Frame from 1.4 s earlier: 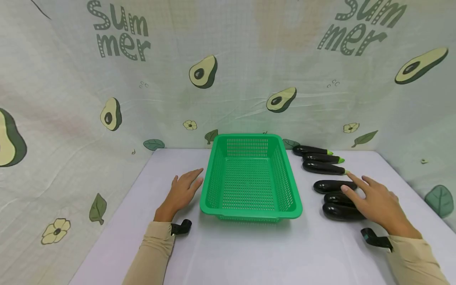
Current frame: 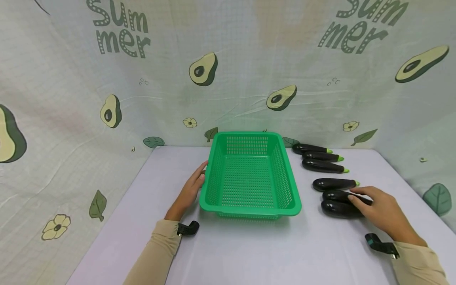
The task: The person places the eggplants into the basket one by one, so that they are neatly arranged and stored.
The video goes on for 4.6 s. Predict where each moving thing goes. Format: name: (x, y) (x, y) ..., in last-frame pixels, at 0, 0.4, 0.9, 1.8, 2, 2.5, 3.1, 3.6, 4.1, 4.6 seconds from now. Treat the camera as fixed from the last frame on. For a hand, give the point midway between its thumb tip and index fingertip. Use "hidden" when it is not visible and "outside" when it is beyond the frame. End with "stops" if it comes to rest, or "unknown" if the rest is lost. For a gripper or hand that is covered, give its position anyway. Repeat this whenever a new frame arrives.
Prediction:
dark purple eggplant with green stem: (344, 210) (344, 210) (344, 210) (345, 207) (345, 208) (345, 208) (343, 209) (338, 203) (334, 196) (334, 197)
right hand: (355, 196) (356, 199) (356, 200) (356, 207) (356, 207) (356, 212) (352, 213) (345, 207) (344, 203) (342, 202)

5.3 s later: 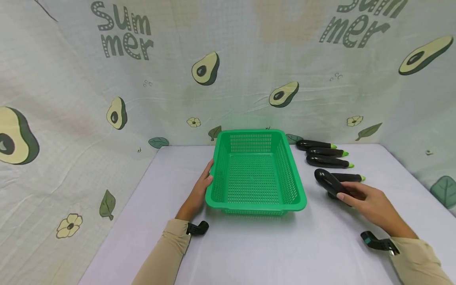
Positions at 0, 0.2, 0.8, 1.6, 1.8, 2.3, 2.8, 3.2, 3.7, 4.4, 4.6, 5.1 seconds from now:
dark purple eggplant with green stem: (333, 185) (332, 183) (321, 176) (313, 167) (313, 164) (309, 161) (304, 157) (299, 155) (296, 154) (291, 151) (289, 150) (282, 145)
right hand: (345, 192) (342, 189) (332, 182) (324, 172) (324, 169) (320, 166) (314, 162) (309, 159) (305, 158) (302, 156) (300, 153) (293, 148)

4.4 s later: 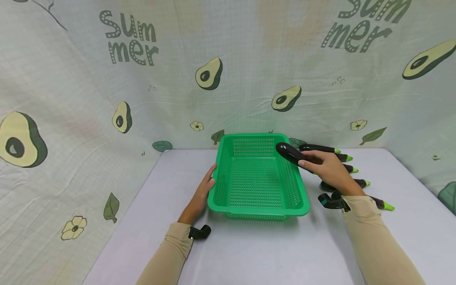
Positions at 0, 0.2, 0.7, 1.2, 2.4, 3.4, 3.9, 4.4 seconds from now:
dark purple eggplant with green stem: (294, 155) (291, 153) (285, 149) (278, 144) (264, 142) (253, 142) (251, 147) (250, 152)
right hand: (304, 159) (302, 157) (295, 152) (288, 146) (270, 143) (258, 143) (255, 147) (255, 151)

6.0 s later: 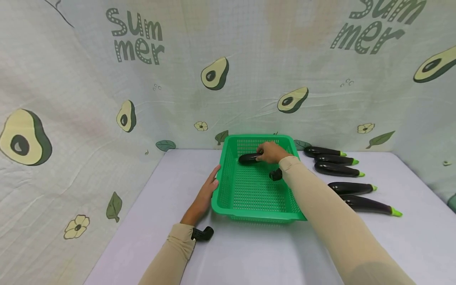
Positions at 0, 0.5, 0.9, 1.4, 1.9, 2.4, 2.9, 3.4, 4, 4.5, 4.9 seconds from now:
right hand: (258, 156) (259, 155) (260, 154) (261, 148) (270, 145) (284, 145) (296, 150) (306, 154) (318, 163) (332, 171) (347, 177)

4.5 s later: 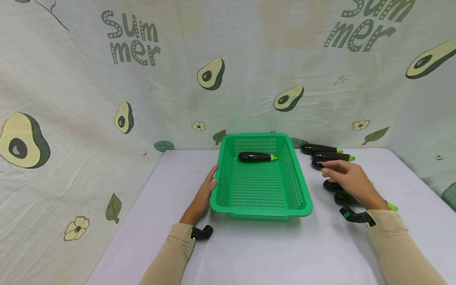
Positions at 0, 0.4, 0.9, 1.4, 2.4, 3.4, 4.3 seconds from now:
long dark purple eggplant with green stem: (349, 199) (349, 199) (349, 199) (349, 199) (349, 199) (364, 206) (359, 198)
right hand: (328, 168) (342, 174) (354, 179) (364, 185) (368, 193) (367, 199) (364, 192)

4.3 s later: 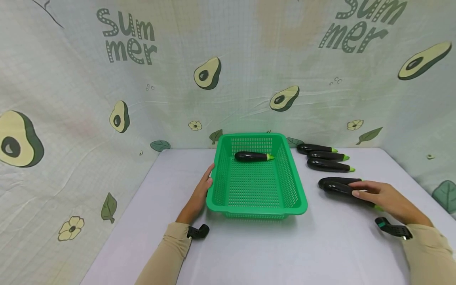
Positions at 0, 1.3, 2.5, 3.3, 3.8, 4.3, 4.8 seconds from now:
long dark purple eggplant with green stem: (350, 193) (343, 185) (315, 169) (310, 160) (301, 158) (295, 155) (290, 154)
right hand: (357, 191) (350, 181) (321, 165) (317, 155) (308, 153) (302, 151) (296, 150)

